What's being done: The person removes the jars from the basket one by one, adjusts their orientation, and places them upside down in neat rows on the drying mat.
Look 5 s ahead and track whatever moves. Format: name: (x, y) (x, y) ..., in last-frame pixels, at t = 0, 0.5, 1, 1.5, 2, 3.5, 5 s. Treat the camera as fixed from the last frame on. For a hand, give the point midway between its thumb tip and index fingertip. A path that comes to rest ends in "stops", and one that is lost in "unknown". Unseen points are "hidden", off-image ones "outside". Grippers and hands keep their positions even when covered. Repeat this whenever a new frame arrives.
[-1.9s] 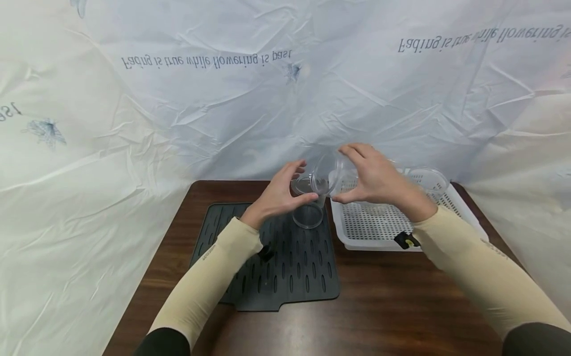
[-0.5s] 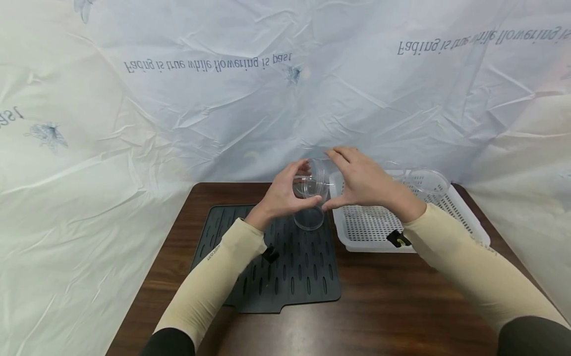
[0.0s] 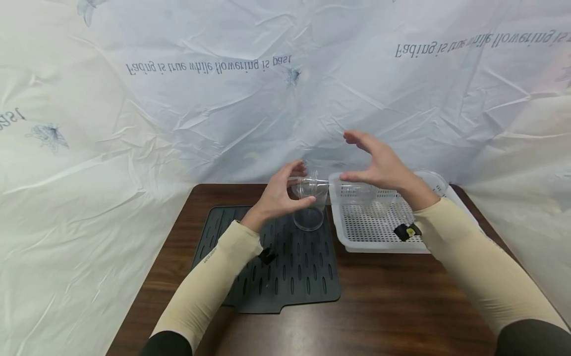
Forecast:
wide clear plastic jar: (335, 184) (336, 183) (337, 183) (337, 183) (338, 183) (335, 198) (324, 225)
left hand: (312, 178) (309, 177) (309, 175) (307, 177) (307, 176) (274, 216) (265, 236)
right hand: (345, 154) (365, 153) (368, 162) (367, 173) (367, 171) (354, 180) (327, 210)

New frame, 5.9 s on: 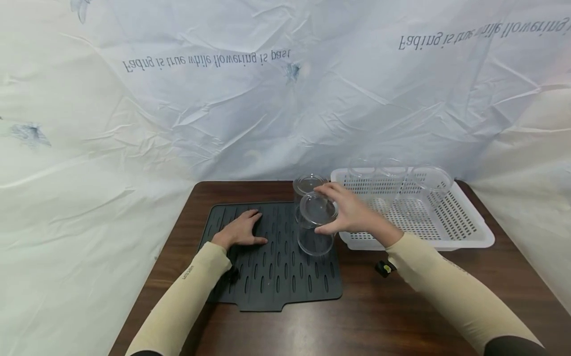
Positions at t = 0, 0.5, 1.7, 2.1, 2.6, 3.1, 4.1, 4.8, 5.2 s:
right hand: (316, 210) (312, 217) (310, 220) (311, 219) (320, 201) (356, 166) (394, 153) (399, 158) (393, 167)

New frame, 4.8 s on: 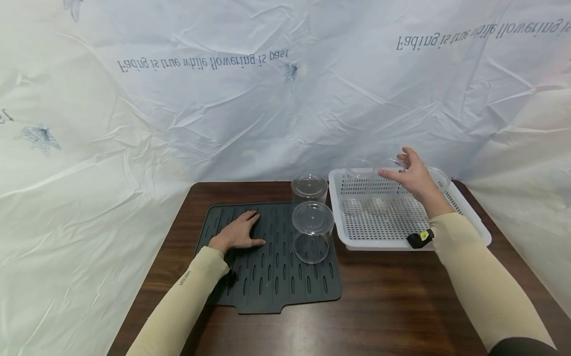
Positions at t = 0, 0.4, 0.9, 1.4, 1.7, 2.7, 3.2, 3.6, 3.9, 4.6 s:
tall narrow clear plastic jar: (383, 186) (383, 186) (383, 186) (384, 184) (384, 182) (387, 175) (388, 171) (380, 168) (369, 164) (357, 162)
right hand: (397, 158) (391, 167) (387, 174) (387, 172) (389, 169) (391, 159) (391, 154) (382, 153) (373, 152) (351, 150)

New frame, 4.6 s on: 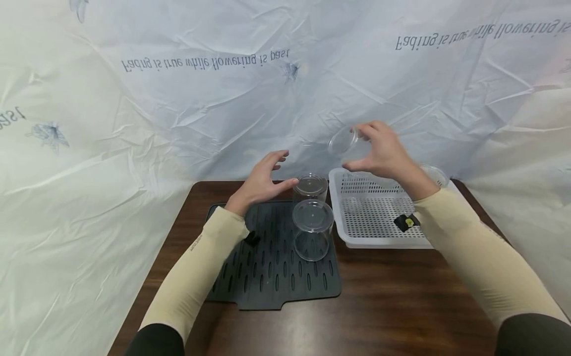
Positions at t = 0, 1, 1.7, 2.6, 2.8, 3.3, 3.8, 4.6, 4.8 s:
tall narrow clear plastic jar: (356, 160) (339, 165) (335, 164) (333, 161) (334, 160) (334, 159) (335, 159) stops
left hand: (295, 165) (311, 156) (316, 155) (311, 154) (309, 154) (305, 153) (299, 153) stops
right hand: (351, 149) (329, 158) (323, 161) (318, 157) (323, 148) (350, 126) (374, 127) (373, 145) (372, 148)

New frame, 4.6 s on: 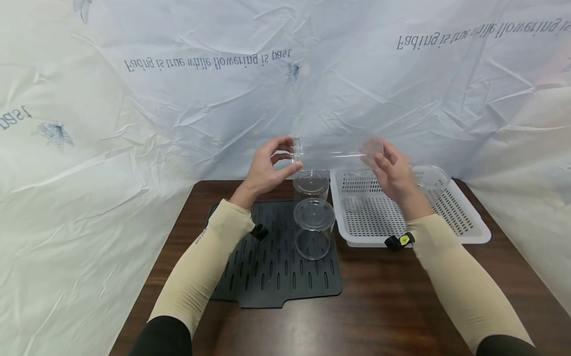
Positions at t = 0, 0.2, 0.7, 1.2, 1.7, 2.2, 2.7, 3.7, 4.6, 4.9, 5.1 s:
tall narrow clear plastic jar: (338, 155) (339, 155) (340, 156) (342, 153) (343, 153) (340, 171) (343, 194) (335, 227) (325, 247) (323, 250) (321, 253)
left hand: (300, 151) (301, 152) (300, 153) (293, 151) (278, 163) (271, 182) (267, 197) (262, 211) unknown
right hand: (375, 144) (374, 147) (373, 148) (378, 139) (382, 134) (375, 148) (363, 168) (340, 208) (323, 234) (321, 238) (318, 241)

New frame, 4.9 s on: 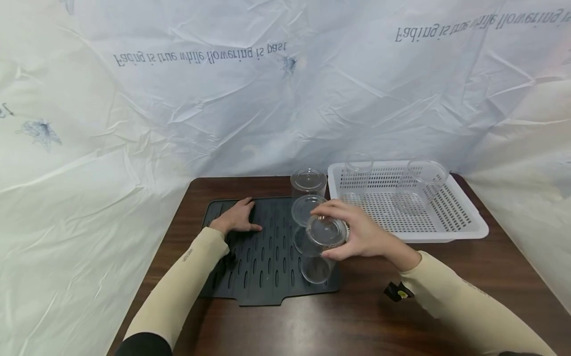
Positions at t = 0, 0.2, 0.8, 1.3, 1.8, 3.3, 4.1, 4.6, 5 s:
right hand: (319, 236) (315, 239) (309, 244) (309, 245) (309, 246) (325, 216) (377, 157) (411, 146) (436, 146)

